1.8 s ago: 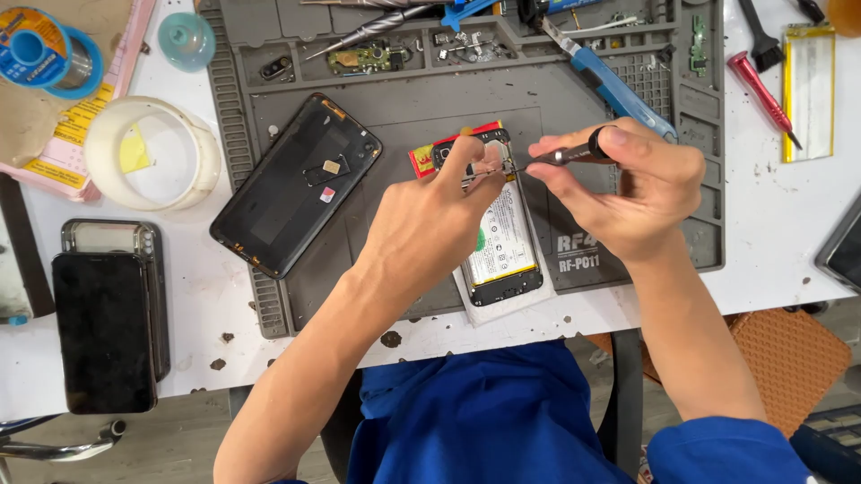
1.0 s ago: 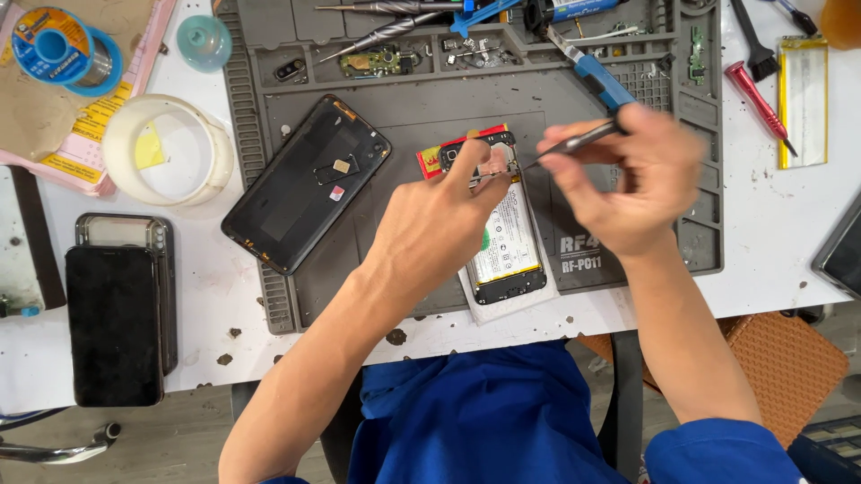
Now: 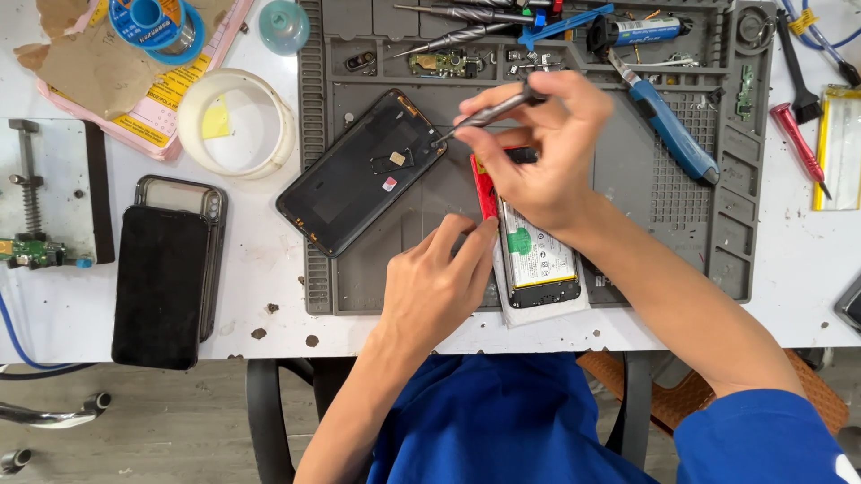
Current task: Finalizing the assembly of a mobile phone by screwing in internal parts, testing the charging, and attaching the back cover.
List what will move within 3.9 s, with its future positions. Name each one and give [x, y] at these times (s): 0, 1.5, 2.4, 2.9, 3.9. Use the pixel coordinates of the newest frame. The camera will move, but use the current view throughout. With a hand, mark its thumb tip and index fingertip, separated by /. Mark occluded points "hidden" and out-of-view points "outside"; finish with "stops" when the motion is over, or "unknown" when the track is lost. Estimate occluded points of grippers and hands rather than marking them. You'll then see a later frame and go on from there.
silver screwdriver with black cap: [492, 113] [692, 184] [700, 211] [687, 212] [612, 165]
left hand: [478, 232]/[490, 224] [532, 157]/[559, 165] [533, 183]/[554, 180] [532, 185]/[554, 179] [512, 171]/[519, 146]
right hand: [467, 130]/[534, 85] [653, 183]/[821, 189] [646, 197]/[850, 223] [639, 198]/[828, 232] [588, 180]/[674, 145]

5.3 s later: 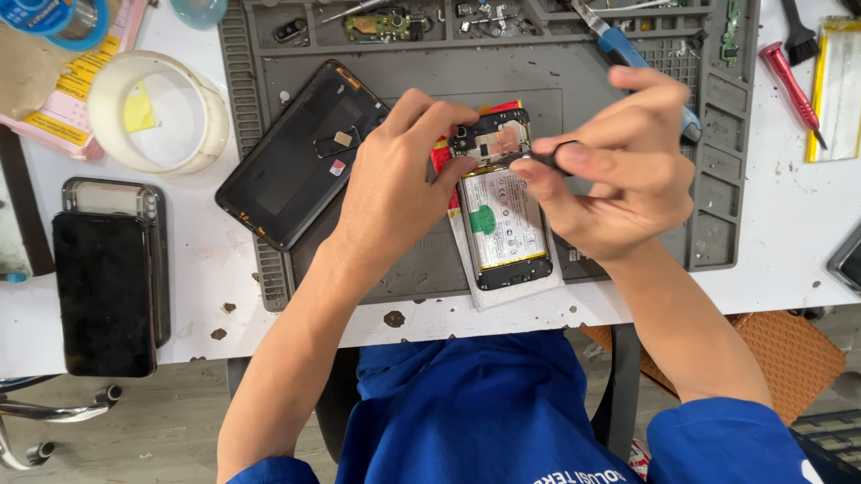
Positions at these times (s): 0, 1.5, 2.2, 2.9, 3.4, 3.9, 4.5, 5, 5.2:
silver screwdriver with black cap: [538, 157] [537, 145] [528, 152] [532, 151] [540, 134] [645, 134] [640, 136] [632, 132] [632, 130]
left hand: [466, 162]/[470, 121] [351, 123]/[354, 123] [330, 78]/[315, 92] [411, 112]/[399, 122] [460, 124]/[471, 140] [481, 145]/[495, 165] [495, 155]/[502, 175] [498, 151]/[503, 177] [475, 130]/[513, 154]
right hand: [525, 169]/[568, 164] [545, 146]/[569, 143] [539, 163]/[551, 153] [530, 159]/[553, 158] [511, 144]/[574, 83] [600, 128]/[792, 105] [591, 139]/[768, 102] [590, 148]/[761, 101] [581, 148]/[754, 105]

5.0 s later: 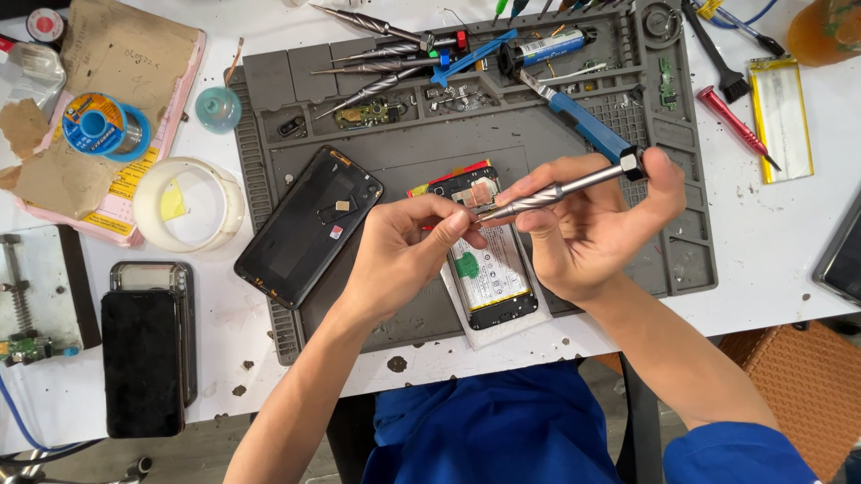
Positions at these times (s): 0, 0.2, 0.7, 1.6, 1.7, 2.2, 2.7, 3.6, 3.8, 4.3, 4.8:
silver screwdriver with black cap: [558, 192] [558, 191] [486, 193] [467, 203] [457, 212] [454, 219] [465, 221] [461, 222] [460, 223] [459, 232] [454, 216]
left hand: [465, 212]/[473, 232] [438, 200]/[478, 213] [396, 191]/[412, 174] [401, 193]/[415, 177] [392, 192]/[406, 175] [236, 165]/[248, 151] [250, 192]/[259, 175] [331, 217]/[345, 211] [429, 282]/[459, 272] [479, 240]/[463, 237] [473, 251]/[460, 253]
right hand: [534, 205]/[641, 165] [527, 206]/[637, 168] [464, 211]/[532, 152] [451, 224]/[485, 172] [448, 232]/[464, 200] [447, 246]/[485, 220] [465, 231]/[500, 224] [463, 244]/[488, 218] [469, 221]/[485, 226] [477, 234]/[486, 235] [450, 222]/[462, 208]

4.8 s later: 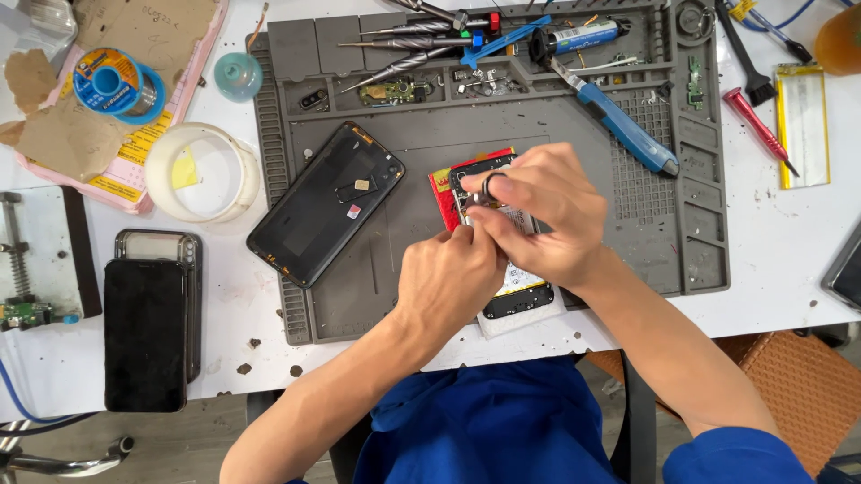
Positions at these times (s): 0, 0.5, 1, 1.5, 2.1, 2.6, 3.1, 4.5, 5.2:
silver screwdriver with black cap: [480, 196] [602, 101] [572, 121] [556, 130] [558, 134] [563, 133] [552, 147] stops
smartphone with exposed battery: [515, 276] [515, 276] [515, 276] [515, 276] [515, 276] [515, 276] [515, 276] [512, 248] [518, 253]
black phone back cover: [326, 204] [348, 186] [336, 190] [333, 196] [303, 201] [302, 201] [310, 201] [301, 218] [301, 218]
red and white bubble packet: [448, 212] [448, 212] [448, 212] [448, 212] [448, 212] [448, 212] [448, 212] [440, 257] [402, 249]
left hand: [485, 239]/[472, 240] [378, 220]/[331, 144] [360, 231]/[289, 172] [323, 202]/[323, 206] [298, 215]/[293, 218] [298, 222]/[287, 217] [357, 224]/[330, 215] [422, 255]/[422, 236] [367, 248]/[372, 242]
right hand: [472, 204]/[492, 187] [578, 113]/[652, 23] [555, 138]/[637, 40] [541, 149]/[602, 54] [540, 149]/[596, 59] [550, 156]/[579, 74] [529, 170]/[536, 151] [585, 262]/[521, 220] [581, 248]/[522, 215]

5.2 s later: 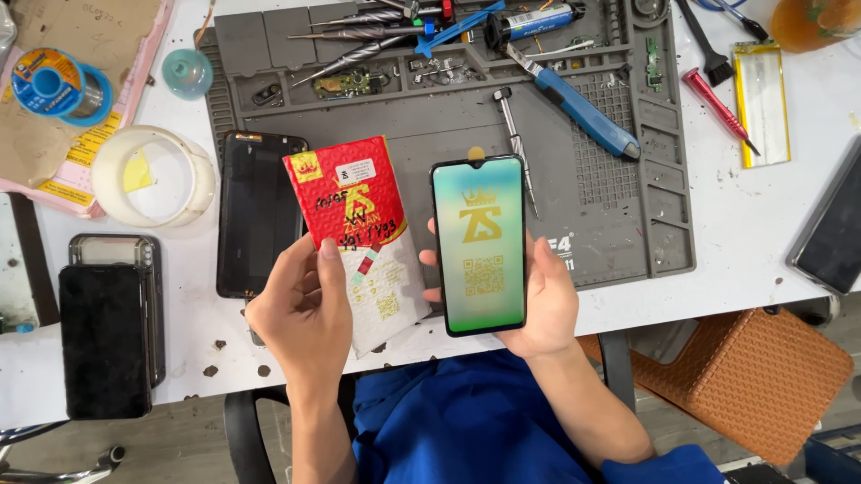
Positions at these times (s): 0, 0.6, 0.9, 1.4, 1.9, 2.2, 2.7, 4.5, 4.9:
smartphone with exposed battery: [480, 245] [476, 239] [482, 228] [482, 228] [488, 230] [478, 237] [476, 232] [494, 197] [503, 184]
red and white bubble packet: [359, 245] [366, 242] [372, 237] [388, 229] [394, 234] stops
blue charging cable: outside outside outside outside outside outside hidden [36, 433] [263, 392]
left hand: [321, 245]/[328, 239] [330, 246]/[338, 236] [342, 237]/[346, 229] [361, 228]/[360, 216] [326, 270]/[309, 254] outside/[21, 457] [110, 357]/[123, 322] [114, 460]/[127, 437] [481, 310]/[488, 276]
right hand: [539, 237]/[480, 205] [528, 238]/[475, 196] [503, 307]/[472, 200] [511, 309]/[469, 195] [515, 274]/[461, 195] [505, 283]/[453, 204] [507, 271]/[456, 197] [556, 189]/[462, 152] [561, 181]/[465, 144]

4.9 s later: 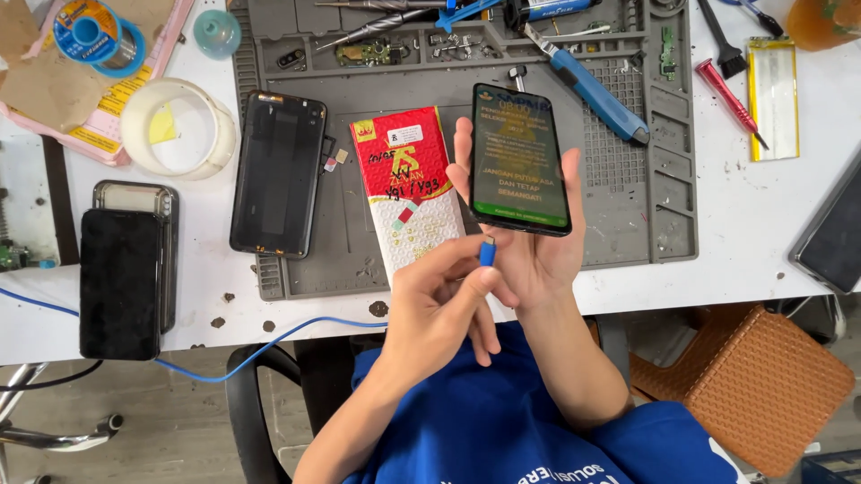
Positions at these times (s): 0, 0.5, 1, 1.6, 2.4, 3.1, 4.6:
smartphone with exposed battery: [519, 159] [507, 167] [524, 161] [532, 158] [562, 147] [546, 145] [480, 200]
blue charging cable: [276, 339] [272, 343] [267, 329] [268, 330] [268, 334] [274, 340] [286, 355]
left hand: [492, 272]/[500, 242] [497, 269]/[478, 261] [479, 250]/[487, 263] [471, 254]/[508, 240] [477, 254]/[502, 249] [470, 252]/[500, 260] [426, 264]/[485, 260]
right hand: [577, 154]/[486, 115] [566, 162]/[481, 123] [583, 167]/[497, 120] [586, 170]/[516, 115] [602, 181]/[536, 118] [581, 179]/[504, 130] [535, 214]/[494, 166]

